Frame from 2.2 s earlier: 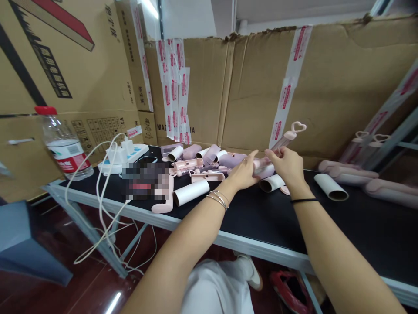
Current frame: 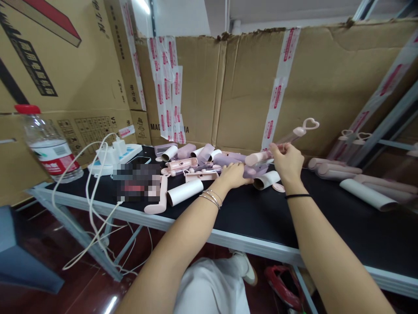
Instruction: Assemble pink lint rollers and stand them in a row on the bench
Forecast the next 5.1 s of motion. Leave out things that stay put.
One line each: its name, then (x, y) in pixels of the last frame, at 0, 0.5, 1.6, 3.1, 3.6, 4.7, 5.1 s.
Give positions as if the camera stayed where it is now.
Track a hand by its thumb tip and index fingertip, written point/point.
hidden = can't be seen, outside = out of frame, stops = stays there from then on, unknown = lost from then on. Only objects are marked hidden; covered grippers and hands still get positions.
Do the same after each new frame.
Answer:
pink lint roller frame with heart-tipped handle: (271, 152) (265, 153) (267, 149) (266, 149) (245, 172) (235, 173) (237, 172)
white adhesive paper roll: hidden (249, 159) (254, 148) (276, 151) (252, 173) (242, 173) (245, 168)
left hand: (254, 182)/(245, 170) (255, 169)/(248, 150) (242, 151)/(242, 142) (251, 155)/(248, 164) (250, 148)/(252, 150) (241, 158)/(240, 160) (241, 161)/(239, 164)
right hand: (271, 145)/(275, 152) (267, 141)/(271, 150) (267, 142)/(272, 149) (281, 139)/(284, 138) (249, 161)/(246, 150) (235, 176)/(234, 165) (239, 178)/(237, 164)

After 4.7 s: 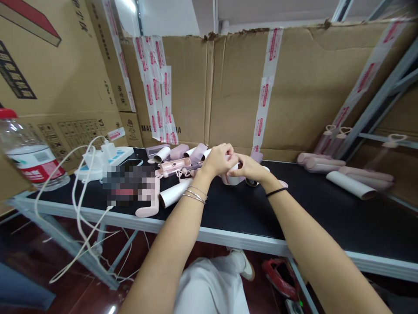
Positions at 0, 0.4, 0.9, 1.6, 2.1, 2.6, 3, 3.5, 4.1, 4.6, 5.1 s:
pink lint roller frame with heart-tipped handle: (227, 172) (229, 170) (230, 167) (222, 184) (221, 185) (221, 185) (221, 187) stops
white adhesive paper roll: (234, 171) (237, 166) (240, 160) (237, 158) (233, 155) (231, 155) (231, 155) (232, 156) (233, 157) stops
left hand: (232, 157)/(231, 158) (232, 159)/(230, 162) (233, 152)/(232, 155) (243, 167)/(240, 153) (235, 163)/(235, 142) (232, 162)/(233, 142) (232, 162)/(233, 143) (233, 164)/(234, 145) (234, 165)/(234, 145) stops
right hand: (227, 174)/(226, 163) (231, 176)/(229, 163) (238, 157)/(241, 149) (235, 160)/(233, 148) (243, 150)/(240, 151) (243, 153)/(242, 157) (243, 154)/(240, 157) (243, 156)/(242, 159) (245, 156)/(244, 159) stops

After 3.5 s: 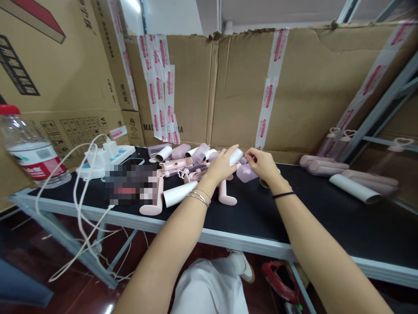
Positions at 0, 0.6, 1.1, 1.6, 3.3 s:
right hand: (246, 157)/(245, 160) (248, 157)/(246, 160) (249, 156)/(249, 159) (249, 155)/(248, 158) (233, 164)/(231, 162)

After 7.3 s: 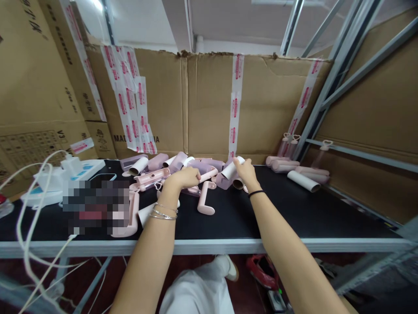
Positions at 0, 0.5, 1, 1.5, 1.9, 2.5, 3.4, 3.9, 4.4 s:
pink lint roller frame with heart-tipped handle: (205, 185) (208, 171) (207, 169) (208, 174) (211, 177) (212, 178) (212, 175) (213, 177) (210, 171)
left hand: (196, 185)/(201, 183) (204, 178)/(207, 176) (203, 171)/(203, 172) (201, 174)/(203, 174) (206, 178)/(205, 178) (208, 181)/(206, 182) (209, 177)/(210, 174) (208, 178)/(208, 178) (205, 171)/(205, 169)
right hand: (235, 157)/(241, 161) (223, 161)/(220, 167) (211, 170)/(210, 176) (213, 175)/(212, 179) (215, 178)/(215, 181) (216, 180)/(215, 183) (215, 177)/(213, 180) (218, 179)/(215, 184) (215, 173)/(213, 177)

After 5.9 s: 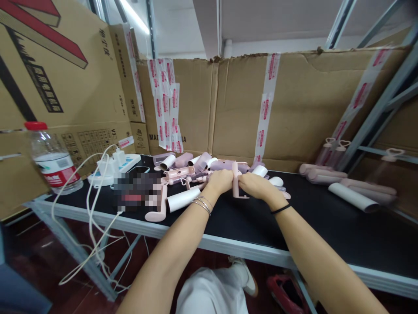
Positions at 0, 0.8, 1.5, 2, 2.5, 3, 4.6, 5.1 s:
pink lint roller frame with heart-tipped handle: (236, 180) (237, 178) (240, 186) (241, 187) (246, 188) stops
left hand: (231, 179)/(229, 180) (229, 178)/(229, 177) (229, 178)/(234, 175) (231, 184)/(234, 177) (237, 191)/(237, 180) (244, 176)/(243, 175) (272, 191)/(267, 204) (261, 195)/(262, 198)
right hand: (240, 183)/(242, 187) (241, 180)/(240, 184) (242, 178)/(240, 182) (241, 177)/(240, 180) (241, 177)/(242, 176) (288, 160)/(281, 157) unknown

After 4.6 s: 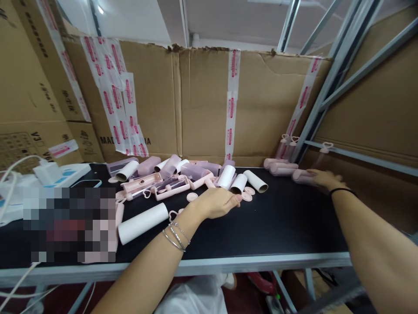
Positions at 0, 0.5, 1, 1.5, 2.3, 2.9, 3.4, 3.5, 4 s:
pink lint roller frame with heart-tipped handle: (208, 180) (208, 180) (208, 180) (208, 180) (208, 180) (208, 180) (208, 180) (208, 180) (215, 194)
pink covered lint roller with heart-tipped handle: hidden hidden (279, 182) (247, 177) (225, 170) (223, 165) (268, 185) (276, 188) (272, 178)
translucent purple roller cover: hidden hidden hidden hidden (196, 175) (211, 162) (176, 173) (172, 173) (172, 173)
left hand: (241, 197)/(238, 208) (232, 201)/(233, 202) (236, 193)/(232, 203) (225, 193)/(223, 198) (226, 185)/(223, 171) (215, 165)/(208, 161) (198, 171)/(192, 157) (222, 181)/(224, 179) (210, 202)/(207, 205)

